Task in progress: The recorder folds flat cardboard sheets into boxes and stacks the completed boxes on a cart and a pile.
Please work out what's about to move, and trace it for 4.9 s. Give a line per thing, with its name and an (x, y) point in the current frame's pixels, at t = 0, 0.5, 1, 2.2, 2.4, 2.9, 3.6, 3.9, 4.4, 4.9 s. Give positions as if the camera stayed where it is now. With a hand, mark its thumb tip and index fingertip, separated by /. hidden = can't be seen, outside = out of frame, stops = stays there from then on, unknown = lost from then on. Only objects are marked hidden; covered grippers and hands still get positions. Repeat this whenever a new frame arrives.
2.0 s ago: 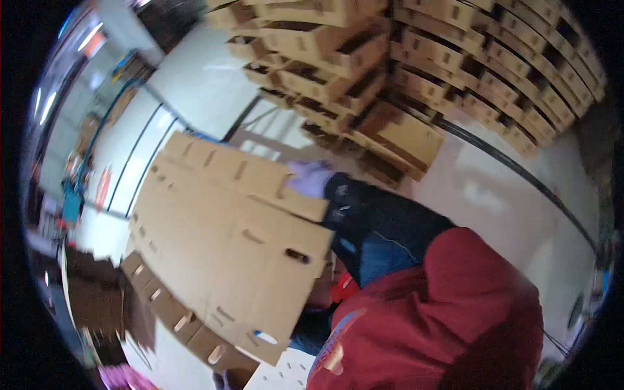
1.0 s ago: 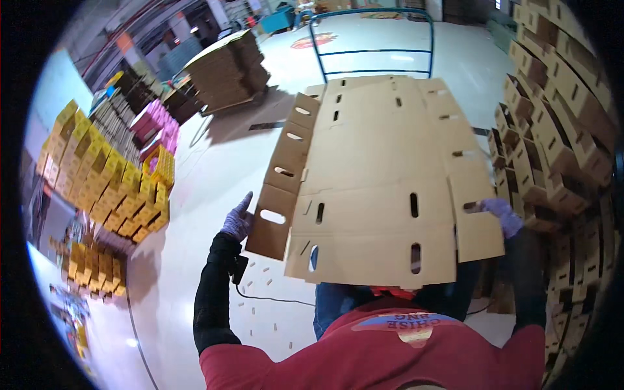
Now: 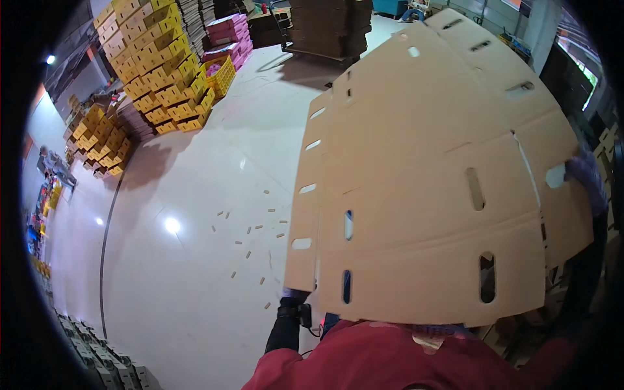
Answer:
brown cardboard sheet folded into a box: (424, 175) (433, 204) (459, 202) (469, 198) (475, 193) (444, 170) (464, 166) (477, 161) (469, 162) (455, 150)
left hand: (283, 270)/(298, 268) (321, 209)/(316, 195) (370, 213)/(396, 199) (463, 218)/(470, 216) (462, 224)/(470, 222) (377, 160)/(372, 144) (394, 167)/(389, 173) (418, 173)/(420, 143) (428, 206)/(441, 183) (397, 259)/(416, 217)
right hand: (536, 246)/(536, 248) (518, 273)/(514, 275) (511, 260)/(514, 246) (484, 306)/(501, 293) (513, 260)/(528, 242) (518, 233)/(520, 226) (518, 219)/(521, 215) (514, 212)/(518, 211) (486, 202)/(486, 198) (471, 250)/(477, 238)

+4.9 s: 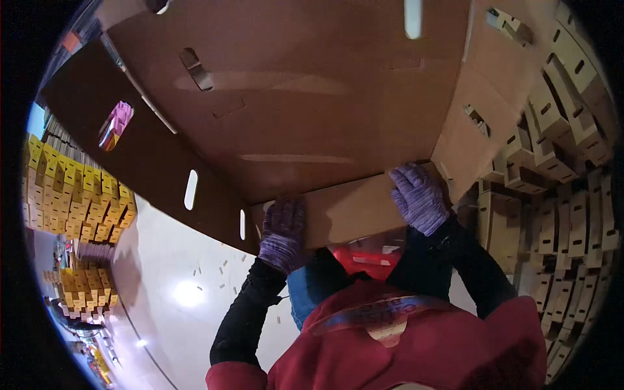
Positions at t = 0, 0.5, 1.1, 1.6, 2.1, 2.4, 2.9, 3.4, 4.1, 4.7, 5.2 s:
brown cardboard sheet folded into a box: (302, 97) (325, 95) (307, 125) (361, 164) (351, 154) (351, 138) (356, 131) (357, 115) (317, 114) (343, 102) (329, 101)
left hand: (314, 249)/(300, 201) (292, 236)/(285, 200) (381, 146)/(368, 121) (250, 206)/(257, 195) (261, 220)/(256, 199) (327, 177)/(331, 139) (354, 161)/(367, 145) (352, 167)/(370, 151) (247, 185)/(251, 180) (333, 148)/(321, 106) (345, 170)/(339, 151)
right hand: (396, 192)/(396, 173) (408, 178)/(406, 162) (410, 232)/(404, 222) (490, 186)/(495, 172) (454, 160)/(450, 152) (414, 157)/(428, 136) (449, 218)/(457, 190) (450, 151)/(463, 107) (441, 108)/(442, 96) (434, 85)/(435, 76) (405, 125)/(397, 119)

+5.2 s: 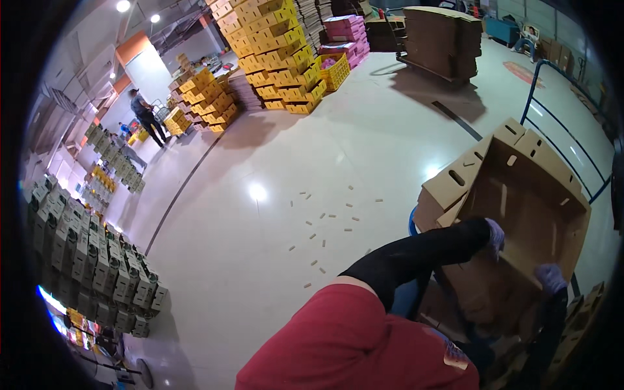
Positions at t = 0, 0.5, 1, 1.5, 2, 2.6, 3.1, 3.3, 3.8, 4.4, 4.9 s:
brown cardboard sheet folded into a box: (522, 214) (510, 244) (523, 252) (527, 234) (519, 221) stops
left hand: (490, 265)/(496, 250) (466, 275)/(482, 252) (459, 274)/(472, 261) (489, 253)/(489, 241) (492, 253)/(493, 241) (490, 258)/(492, 243) stops
right hand: (535, 278)/(536, 269) (523, 298)/(528, 290) (522, 301)/(524, 298) (546, 323)/(554, 315) (540, 329)/(559, 318) (546, 325)/(558, 316) stops

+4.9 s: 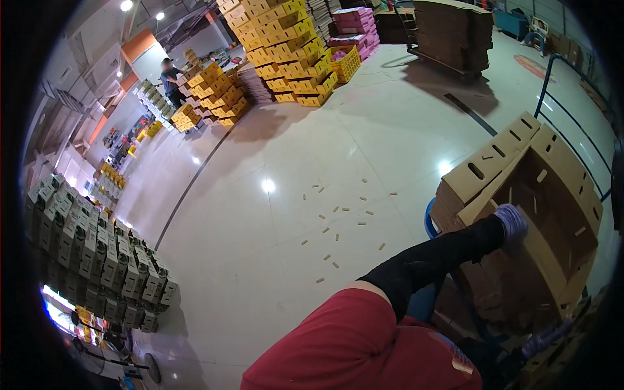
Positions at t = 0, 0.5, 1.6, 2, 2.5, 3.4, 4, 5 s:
brown cardboard sheet folded into a box: (539, 219) (540, 221) (540, 220) (539, 221) (540, 221) (553, 251) (567, 283) (533, 312)
left hand: (511, 255)/(510, 240) (513, 254)/(511, 239) (513, 252)/(511, 240) (513, 255)/(510, 240) (514, 256)/(512, 238) (479, 249)/(493, 248) (537, 246)/(545, 246) (534, 286)/(543, 275)

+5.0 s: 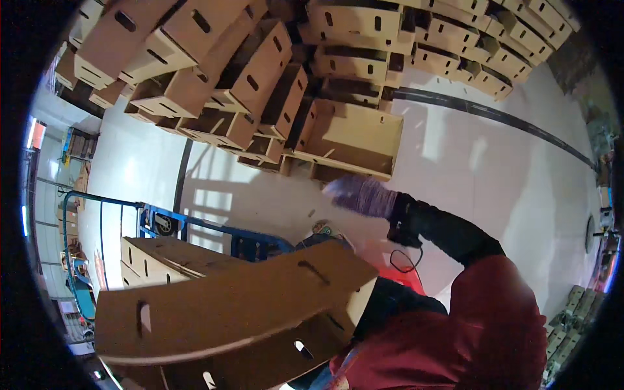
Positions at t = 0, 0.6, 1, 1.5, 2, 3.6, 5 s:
brown cardboard sheet folded into a box: (234, 327) (226, 333) (221, 331) (221, 333) (224, 325) (347, 132) (351, 131)
left hand: (232, 389)/(219, 387) (241, 386)/(232, 384) (234, 381)/(227, 377) (231, 381)/(224, 377) (217, 379)/(212, 375) (245, 344)/(229, 338) (239, 346)/(227, 340)
right hand: (333, 206)/(326, 191) (364, 179)/(368, 162) (370, 181)/(372, 166) (371, 180)/(371, 167) (364, 179)/(365, 162) (377, 159)/(381, 157) (376, 158)/(383, 158)

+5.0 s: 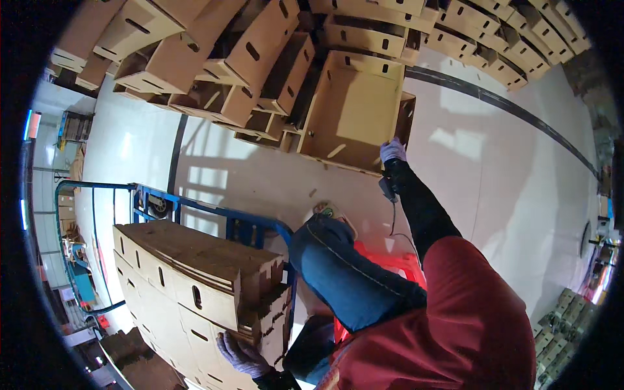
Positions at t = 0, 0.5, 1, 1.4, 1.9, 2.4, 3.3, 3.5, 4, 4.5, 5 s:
brown slotted cardboard sheet: (168, 312) (168, 312) (168, 312) (168, 312) (199, 338) (225, 377) (212, 372) (232, 364) (222, 377) (222, 364) (217, 362)
left hand: (239, 344)/(227, 338) (239, 344)/(227, 337) (232, 358)/(220, 353) outside outside outside outside outside outside (237, 370)/(218, 364) (239, 370)/(226, 359)
right hand: (381, 142)/(388, 143) (380, 143)/(390, 141) (338, 172)/(338, 153) (195, 253)/(197, 227) (207, 274)/(207, 249) (200, 331)/(210, 323) (196, 312)/(199, 294) (231, 309)/(222, 295) (223, 331)/(219, 334) (225, 340)/(212, 341) (282, 343)/(250, 346)

